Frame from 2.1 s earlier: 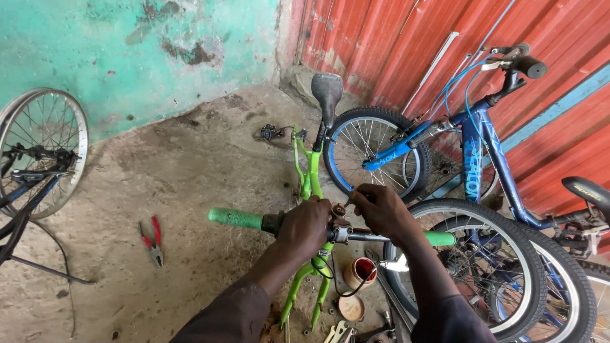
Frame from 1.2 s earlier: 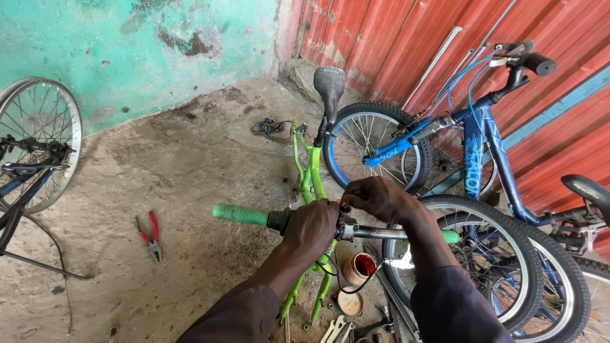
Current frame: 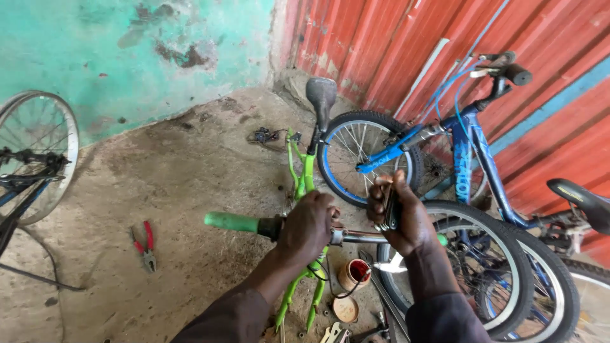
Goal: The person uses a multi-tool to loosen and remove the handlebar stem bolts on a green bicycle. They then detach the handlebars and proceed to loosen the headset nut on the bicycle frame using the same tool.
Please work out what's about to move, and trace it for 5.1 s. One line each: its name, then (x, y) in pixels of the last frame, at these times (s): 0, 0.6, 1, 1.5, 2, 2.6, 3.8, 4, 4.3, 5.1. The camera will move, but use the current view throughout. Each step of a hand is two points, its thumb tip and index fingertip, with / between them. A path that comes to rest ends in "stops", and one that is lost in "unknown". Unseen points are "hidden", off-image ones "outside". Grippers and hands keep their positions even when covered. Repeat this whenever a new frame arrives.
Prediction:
green bicycle frame with handlebars: (307, 186) (318, 170) (318, 170) (318, 170) (318, 170) (322, 206) (315, 196) (308, 189) (290, 193) (310, 196)
folding hex key multi-tool: (387, 207) (338, 215) (337, 216) (336, 215) (348, 202) (441, 211) (426, 200) (415, 200) (386, 209) (348, 231)
left hand: (333, 211)/(330, 203) (335, 187)/(339, 185) (332, 180)/(344, 182) (322, 178)/(337, 187) (315, 171)/(323, 177) (246, 215)/(225, 215) (200, 177)/(199, 189) (180, 151)/(178, 166) (143, 137)/(144, 151) (310, 219)/(305, 207)
right hand: (401, 171)/(379, 180) (352, 188)/(329, 203) (349, 191)/(325, 199) (328, 206)/(323, 207) (340, 213)/(337, 200) (429, 220)/(441, 219) (413, 207)/(418, 209) (401, 207)/(404, 211) (376, 219)/(378, 225) (338, 239)/(339, 229)

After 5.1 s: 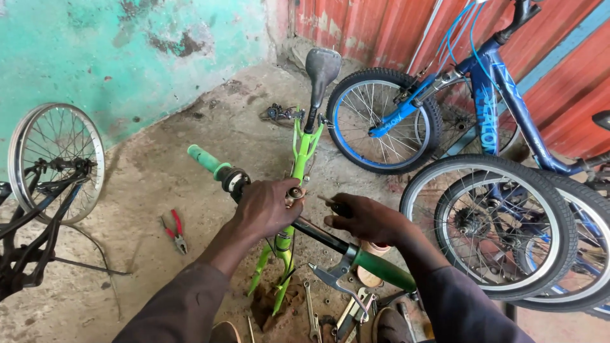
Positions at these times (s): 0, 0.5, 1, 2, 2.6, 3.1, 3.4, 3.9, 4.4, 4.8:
folding hex key multi-tool: (340, 208) (328, 212) (328, 212) (326, 212) (328, 210) (336, 222) (329, 212) stops
left hand: (301, 201)/(297, 189) (290, 205)/(303, 195) (291, 202)/(298, 191) (294, 198)/(297, 189) (295, 201)/(308, 194) stops
right hand: (329, 217)/(333, 207) (325, 226)/(318, 208) (328, 223)/(320, 207) (332, 222)/(319, 203) (316, 226)/(323, 210) (326, 193)/(319, 208) (318, 236)/(334, 200) (327, 205)/(330, 215) (321, 229)/(332, 204) (324, 225)/(335, 199)

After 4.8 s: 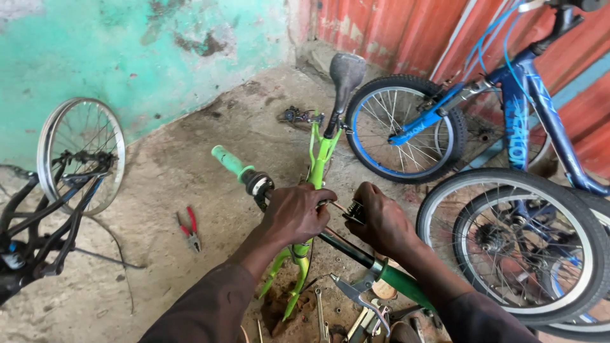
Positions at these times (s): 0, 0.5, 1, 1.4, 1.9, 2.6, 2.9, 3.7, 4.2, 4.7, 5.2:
folding hex key multi-tool: (356, 213) (358, 231) (352, 217) (361, 223) (357, 228) (360, 230) (352, 220) (352, 221) (350, 217) (353, 219) (349, 223)
right hand: (346, 227)/(359, 202) (348, 216)/(351, 228) (341, 234)/(354, 211) (351, 201)/(347, 209) (347, 196)/(343, 219) (352, 202)/(354, 204) (353, 237)/(356, 205) (351, 235)/(360, 209) (346, 231)/(351, 224) (345, 218)/(352, 217) (338, 211)/(341, 224)

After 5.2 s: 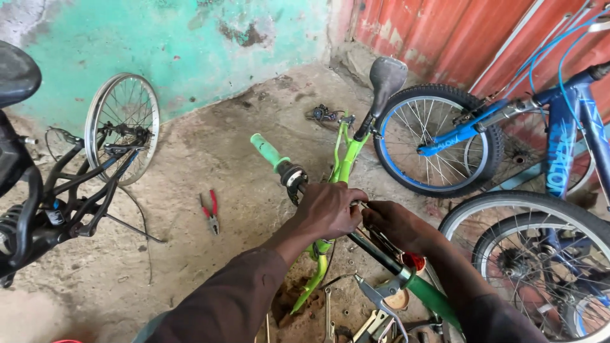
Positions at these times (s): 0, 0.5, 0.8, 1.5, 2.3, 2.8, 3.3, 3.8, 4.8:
green bicycle frame with handlebars: (340, 176) (338, 178) (338, 178) (340, 178) (352, 182) (348, 176) (336, 181) (328, 177) (323, 179)
folding hex key multi-tool: (376, 225) (382, 238) (382, 235) (380, 227) (424, 247) (365, 223) (355, 206) (329, 195) (325, 190)
left hand: (353, 209)/(360, 206) (352, 211)/(360, 204) (351, 209)/(359, 203) (353, 208)/(362, 205) (337, 198)/(342, 188) (334, 199)/(336, 189) (313, 193)/(315, 184) (299, 191)/(305, 179) (299, 195)/(305, 181)
right hand: (365, 212)/(366, 225) (369, 208)/(361, 224) (367, 215)/(372, 228) (370, 234)/(369, 233) (423, 232)/(410, 235) (372, 202)/(360, 208) (355, 196)/(346, 189) (319, 196)/(318, 184) (313, 191)/(322, 188)

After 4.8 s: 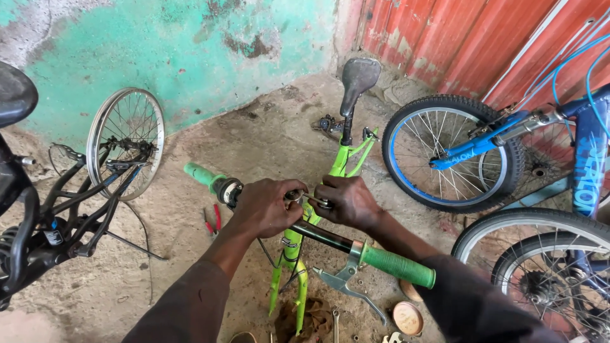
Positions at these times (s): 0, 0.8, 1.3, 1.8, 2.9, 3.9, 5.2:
green bicycle frame with handlebars: (321, 192) (318, 189) (319, 188) (318, 188) (318, 188) (329, 187) (340, 186)
folding hex key multi-tool: (324, 203) (327, 209) (326, 212) (328, 209) (338, 209) (371, 228) (369, 247)
left hand: (296, 209)/(302, 194) (298, 209)/(304, 194) (300, 212)/(305, 195) (302, 213)/(306, 196) (303, 215)/(310, 201) (341, 225)/(341, 220) (339, 216)/(338, 197)
right hand: (311, 205)/(321, 201) (313, 201)/(319, 213) (310, 206)/(320, 211) (315, 205)/(324, 207) (332, 194)/(326, 211) (353, 226)/(364, 224) (366, 243)/(359, 259)

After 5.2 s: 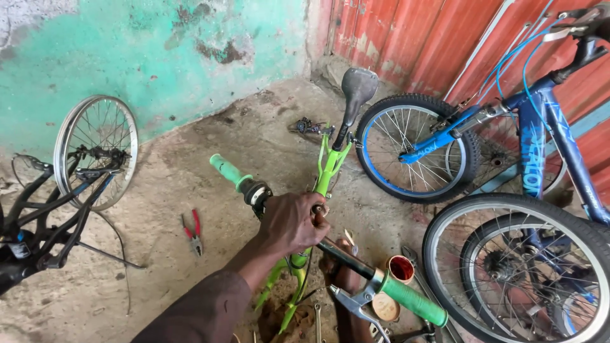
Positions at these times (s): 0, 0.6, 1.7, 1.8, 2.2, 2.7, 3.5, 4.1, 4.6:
green bicycle frame with handlebars: (321, 188) (306, 211) (309, 191) (303, 184) (288, 181) (291, 209) (300, 214) (299, 220) (297, 215)
folding hex key multi-tool: (350, 244) (324, 338) (327, 218) (340, 209) (310, 241) (344, 272) (341, 281) (341, 283) hidden
left hand: (320, 216)/(319, 198) (286, 175)/(287, 174) (283, 260)/(266, 250) (266, 239)/(260, 233) (207, 179)/(220, 185) (224, 216)/(234, 225) (249, 228)/(252, 234) (253, 227)/(263, 234) (268, 228)/(278, 236)
right hand: (346, 241)/(340, 256) outside (323, 213)/(330, 211) (327, 212)/(340, 201) (296, 251)/(304, 239) (345, 288)/(346, 268) (338, 290)/(334, 276) (347, 292)/(336, 277) (364, 304)/(362, 297)

